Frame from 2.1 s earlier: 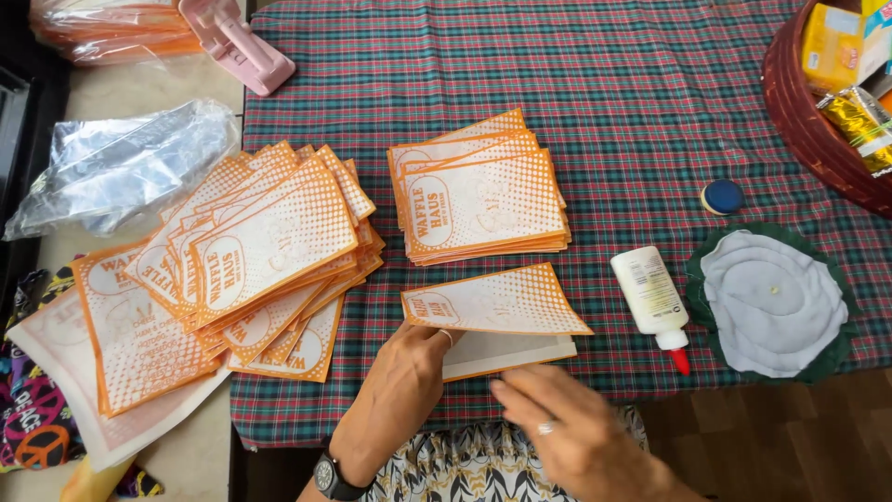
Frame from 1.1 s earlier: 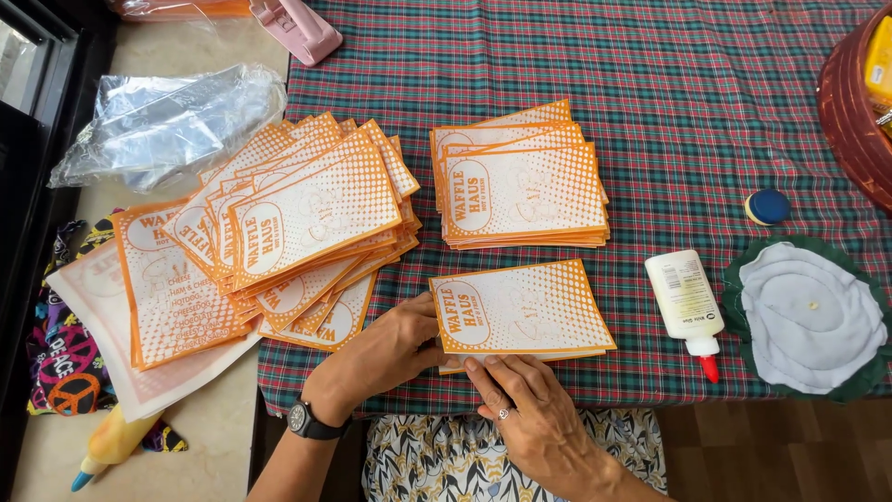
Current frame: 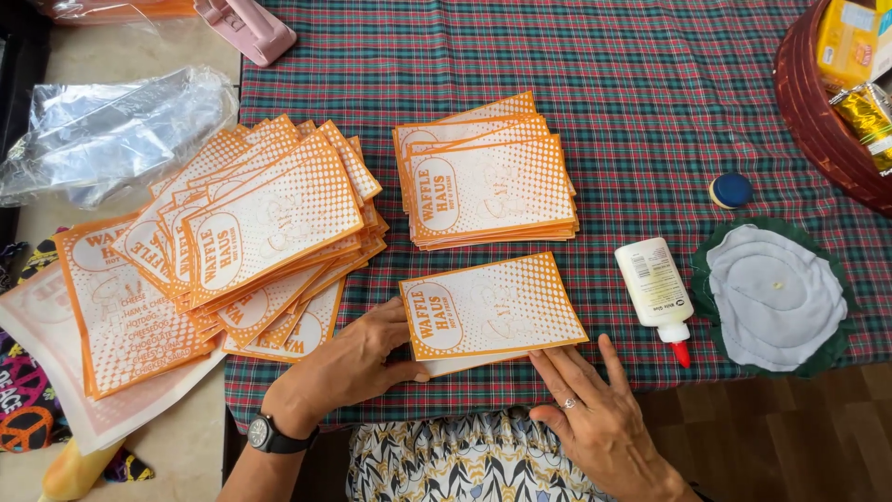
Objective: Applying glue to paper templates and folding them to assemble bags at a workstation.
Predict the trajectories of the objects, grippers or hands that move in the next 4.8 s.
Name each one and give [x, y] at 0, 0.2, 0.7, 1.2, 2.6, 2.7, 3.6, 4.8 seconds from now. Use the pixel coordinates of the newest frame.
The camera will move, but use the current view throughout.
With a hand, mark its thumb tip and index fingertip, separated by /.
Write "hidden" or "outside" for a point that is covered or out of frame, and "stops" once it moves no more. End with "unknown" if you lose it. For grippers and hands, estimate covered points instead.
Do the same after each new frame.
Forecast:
white glue bottle with red nozzle: [655, 289] [655, 289] [655, 289] [655, 289] [655, 289] [655, 289] [655, 289] [612, 268]
orange and white paper bag template: [492, 310] [492, 312] [491, 308] [492, 308] [486, 297] [486, 297] [479, 304] [465, 296]
left hand: [436, 369]/[455, 336] [448, 371]/[465, 356] [442, 376]/[469, 352] [440, 372]/[468, 370] [471, 352]/[454, 295] [468, 353]/[454, 290] [526, 311]/[512, 255] [539, 336]/[506, 259]
right hand: [531, 413]/[534, 352] [498, 424]/[488, 356] [539, 405]/[534, 353] [563, 414]/[564, 374] [502, 420]/[516, 351] [501, 421]/[514, 350] [639, 306]/[692, 248] [601, 286]/[623, 258]

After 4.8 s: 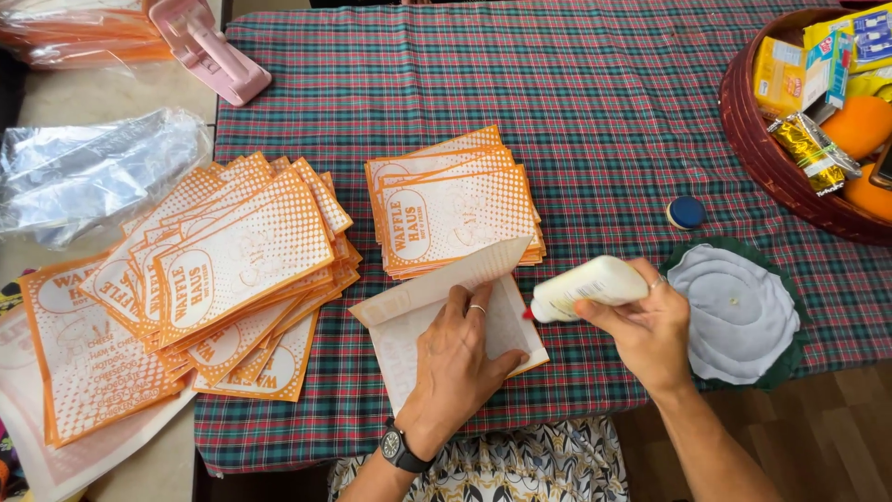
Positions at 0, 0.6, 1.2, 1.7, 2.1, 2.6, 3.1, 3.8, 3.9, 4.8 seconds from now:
white glue bottle with red nozzle: [587, 289] [596, 345] [482, 381] [616, 287] stops
orange and white paper bag template: [449, 321] [443, 305] [441, 302] [454, 333] stops
left hand: [522, 357]/[487, 283] [491, 335]/[490, 297] [471, 317]/[493, 308] [485, 353]/[484, 344] [429, 408]/[445, 396] [408, 398]/[425, 366] [403, 386]/[425, 356] [425, 382]/[417, 368] [422, 380]/[418, 366] [379, 323]/[379, 291]
right hand: [579, 307]/[597, 279] [591, 365]/[609, 336] [482, 398]/[492, 375] [625, 283]/[651, 239] [545, 370]/[541, 356] [524, 383]/[510, 364] [530, 382]/[513, 361] [521, 368]/[513, 353] [520, 367]/[506, 336] [520, 373]/[502, 290]

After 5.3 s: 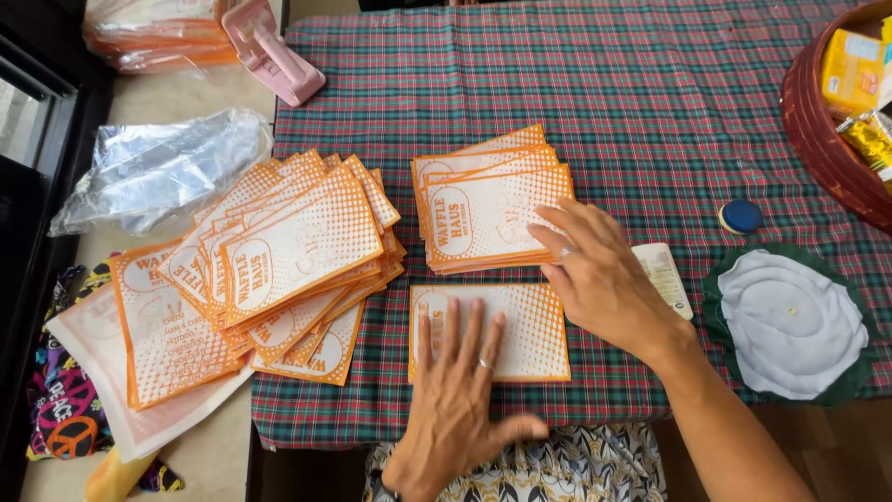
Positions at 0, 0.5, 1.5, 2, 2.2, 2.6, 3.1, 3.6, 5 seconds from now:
white glue bottle with red nozzle: [663, 286] [663, 286] [663, 286] [663, 286] [651, 287] [643, 286] [623, 266] [636, 297] [495, 382]
orange and white paper bag template: [489, 332] [287, 246] [306, 233] stops
orange and white paper bag template: [503, 213] [507, 338] [507, 332] [504, 332] [500, 333] [494, 325] [497, 309] [494, 303] [498, 290]
left hand: [548, 433]/[500, 314] [263, 293]/[287, 233] [485, 332]/[477, 324] [513, 361]/[532, 315] [520, 339]/[532, 329] [560, 358]/[525, 314] [568, 386]/[537, 282] [558, 390]/[536, 280] [523, 310]/[539, 298]
right hand: [548, 264]/[532, 227] [576, 376]/[540, 351] [587, 349]/[583, 317] [651, 313]/[699, 257] [644, 308]/[657, 285] [634, 304]/[655, 272] [617, 281]/[640, 260] [631, 311]/[657, 293] [488, 406]/[496, 368]

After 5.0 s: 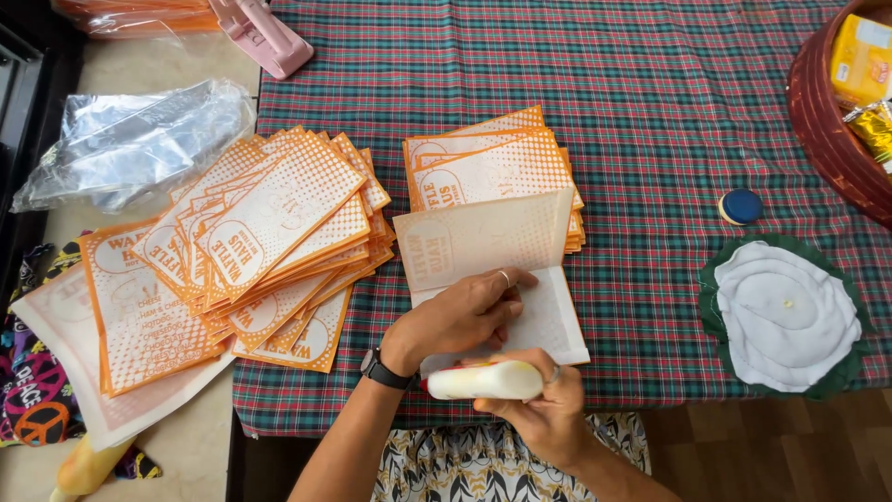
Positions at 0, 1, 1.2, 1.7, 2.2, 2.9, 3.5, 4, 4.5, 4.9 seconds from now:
white glue bottle with red nozzle: [485, 382] [668, 303] stops
orange and white paper bag template: [491, 283] [494, 329] stops
left hand: [516, 305]/[533, 293] [505, 395]/[490, 371] [492, 398]/[483, 372] [470, 397]/[447, 379] [444, 400]/[412, 376] [433, 393]/[447, 361] [438, 402]/[442, 362] [443, 392]/[446, 362] [468, 396]/[475, 369] [486, 394]/[476, 373]
right hand: [477, 406]/[486, 366] [560, 376]/[547, 347] [543, 383]/[530, 356] [542, 377]/[528, 349] [541, 376]/[529, 346] [544, 377]/[530, 349] [592, 370]/[579, 341] [578, 382]/[567, 360] [576, 383]/[563, 363] [578, 368]/[557, 294]

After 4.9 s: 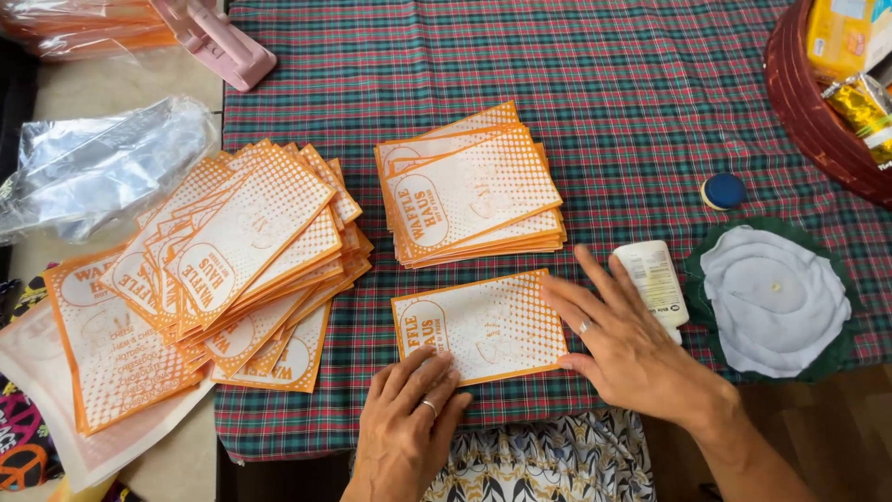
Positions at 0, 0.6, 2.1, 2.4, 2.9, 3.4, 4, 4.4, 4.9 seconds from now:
white glue bottle with red nozzle: [652, 289] [652, 289] [652, 289] [652, 289] [652, 289] [652, 289] [643, 297] [632, 292] [623, 271]
orange and white paper bag template: [479, 329] [480, 331] [405, 384] [220, 228] [260, 241] stops
orange and white paper bag template: [474, 190] [474, 190] [498, 245] [495, 343] [494, 331] [493, 335] [483, 334] [478, 301] [480, 307]
left hand: [471, 395]/[460, 375] [473, 330]/[491, 278] [387, 399]/[422, 357] [226, 297]/[246, 233] [509, 398]/[493, 349] [501, 381]/[502, 366] [541, 335]/[507, 326] [555, 372]/[521, 284] [556, 383]/[522, 282]
right hand: [564, 361]/[537, 288] [563, 362]/[536, 281] [546, 266]/[515, 257] [521, 398]/[507, 363] [605, 343]/[575, 312] [583, 340]/[525, 305] [632, 307]/[651, 270] [628, 311]/[648, 280] [615, 285]/[641, 265]

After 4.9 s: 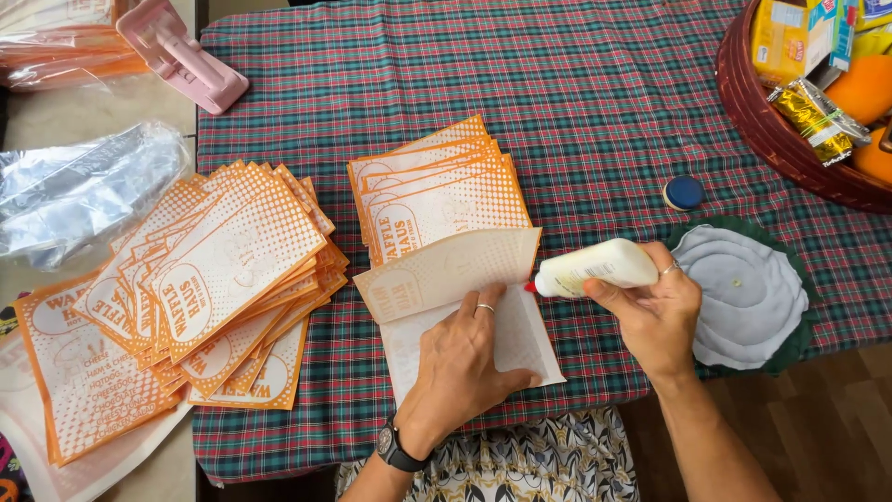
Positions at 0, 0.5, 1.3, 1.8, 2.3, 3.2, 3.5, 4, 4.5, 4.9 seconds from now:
white glue bottle with red nozzle: [595, 269] [626, 339] [667, 346] [590, 368] [472, 390] [619, 289] stops
orange and white paper bag template: [460, 311] [460, 311] [468, 333] [459, 302] [457, 300] [482, 344] [473, 344] [469, 339] stops
left hand: [537, 381]/[500, 284] [540, 398]/[500, 279] [529, 375]/[497, 283] [497, 359]/[507, 293] [488, 323]/[506, 302] [478, 452]/[470, 464] [426, 397]/[436, 362] [418, 372]/[426, 327] [422, 373]/[425, 327] [424, 409]/[433, 390]
right hand: [588, 283]/[612, 263] [619, 358]/[634, 326] [666, 368]/[688, 334] [581, 384]/[595, 355] [466, 416]/[465, 373] [612, 331]/[600, 314] [549, 391]/[536, 363] [545, 385]/[526, 352] stops

